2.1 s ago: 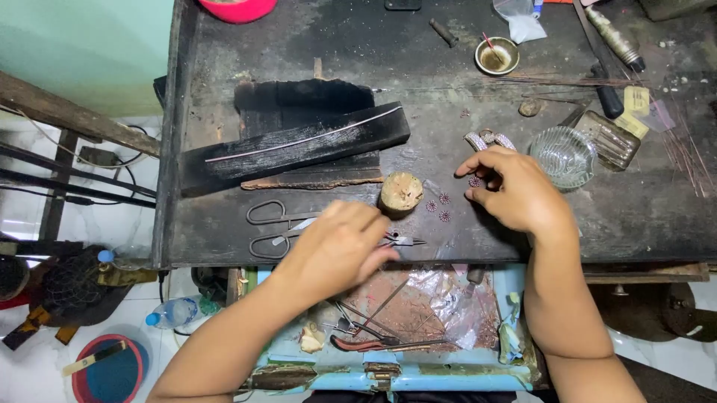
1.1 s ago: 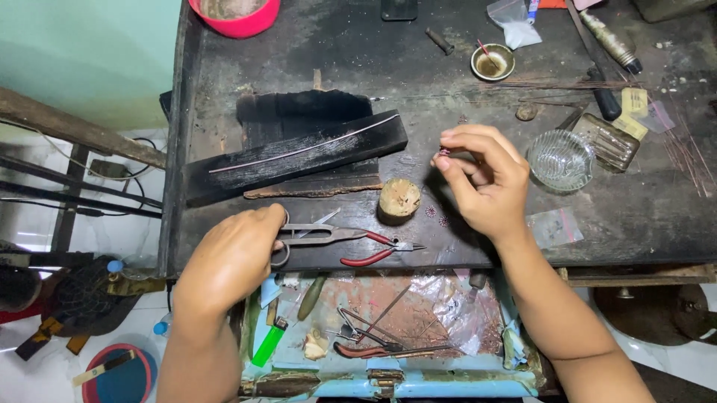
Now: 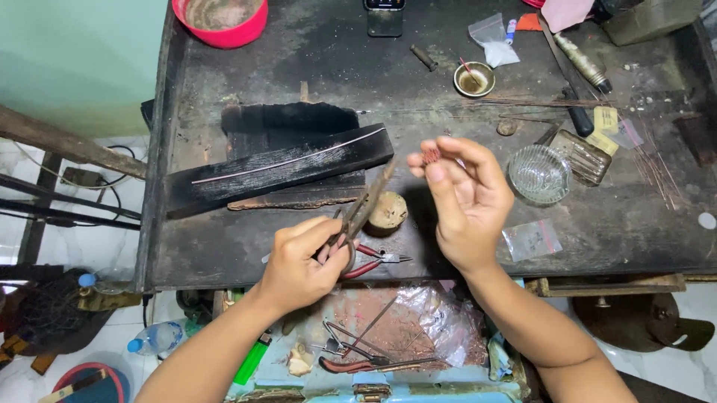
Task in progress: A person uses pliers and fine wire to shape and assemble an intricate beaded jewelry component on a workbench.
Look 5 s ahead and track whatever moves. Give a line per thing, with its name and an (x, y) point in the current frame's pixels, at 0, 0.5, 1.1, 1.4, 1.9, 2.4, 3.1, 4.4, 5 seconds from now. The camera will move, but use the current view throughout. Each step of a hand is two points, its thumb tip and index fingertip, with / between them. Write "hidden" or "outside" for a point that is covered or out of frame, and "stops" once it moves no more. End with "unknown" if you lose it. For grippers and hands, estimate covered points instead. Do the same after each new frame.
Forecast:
dark metal shears with loop handles: (361, 210) (371, 214) (376, 216) (375, 215) (372, 215) stops
small round copper beaded ornament: (431, 157) (439, 169) (434, 175) (433, 173) (428, 175) stops
right hand: (432, 165)/(441, 143) (442, 178)/(451, 160) (440, 180)/(444, 164) (440, 178)/(443, 163) (435, 180)/(437, 169) (434, 174)/(437, 164) (432, 174)/(435, 164) (428, 177)/(435, 171) (431, 176)/(442, 168)

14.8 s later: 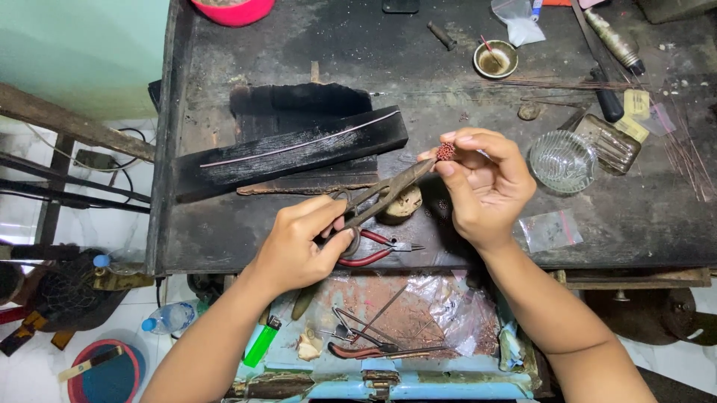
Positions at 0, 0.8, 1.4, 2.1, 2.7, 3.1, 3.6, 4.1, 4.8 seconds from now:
right hand: (446, 161)/(467, 145) (438, 161)/(452, 151) (441, 162)/(455, 150) (442, 163)/(459, 152) (434, 163)/(450, 155) (433, 165)/(448, 157) (442, 166)/(454, 154) stops

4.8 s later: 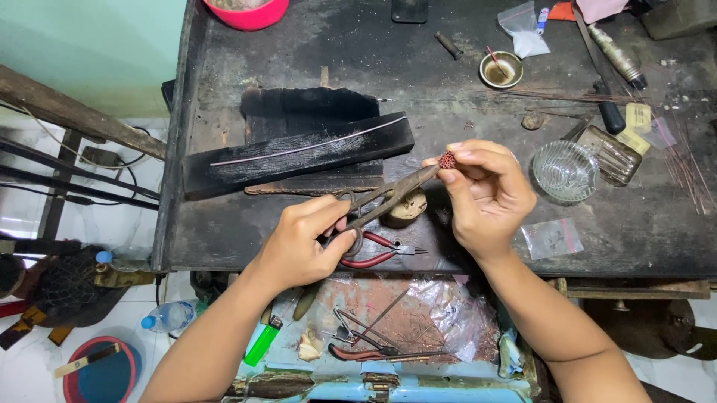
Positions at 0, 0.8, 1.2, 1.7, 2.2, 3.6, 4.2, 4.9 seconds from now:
dark metal shears with loop handles: (384, 200) (382, 202) (385, 201) (383, 201) (383, 202) (382, 202) (375, 207) (281, 243)
left hand: (352, 230)/(352, 221) (348, 228)/(348, 225) (353, 231)/(351, 226) (352, 230)/(350, 225) (353, 234)/(348, 232) (353, 231)/(345, 231) (343, 244)/(346, 222) (349, 262)/(350, 233)

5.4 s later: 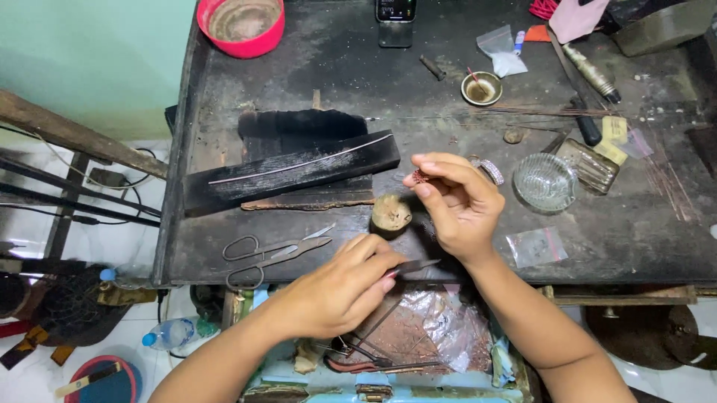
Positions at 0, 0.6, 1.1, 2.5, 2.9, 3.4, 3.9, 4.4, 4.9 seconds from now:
red-handled pliers: (394, 270) (371, 239) stops
small round copper beaded ornament: (420, 176) (406, 196) (403, 198) (403, 198) (403, 196) (398, 198) (401, 203) stops
left hand: (390, 280)/(408, 268) (377, 239)/(399, 247) (376, 240)/(394, 254) (374, 235)/(388, 255) (374, 235)/(388, 254) (371, 232)/(381, 254) (371, 236)/(380, 261) (372, 236)/(376, 266) (373, 239)/(375, 269)
right hand: (420, 183)/(422, 171) (406, 204)/(410, 186) (404, 202)/(406, 189) (411, 200)/(405, 189) (409, 198)/(404, 186) (397, 204)/(398, 188) (402, 207)/(404, 196) (404, 209)/(406, 198) (409, 209)/(405, 195)

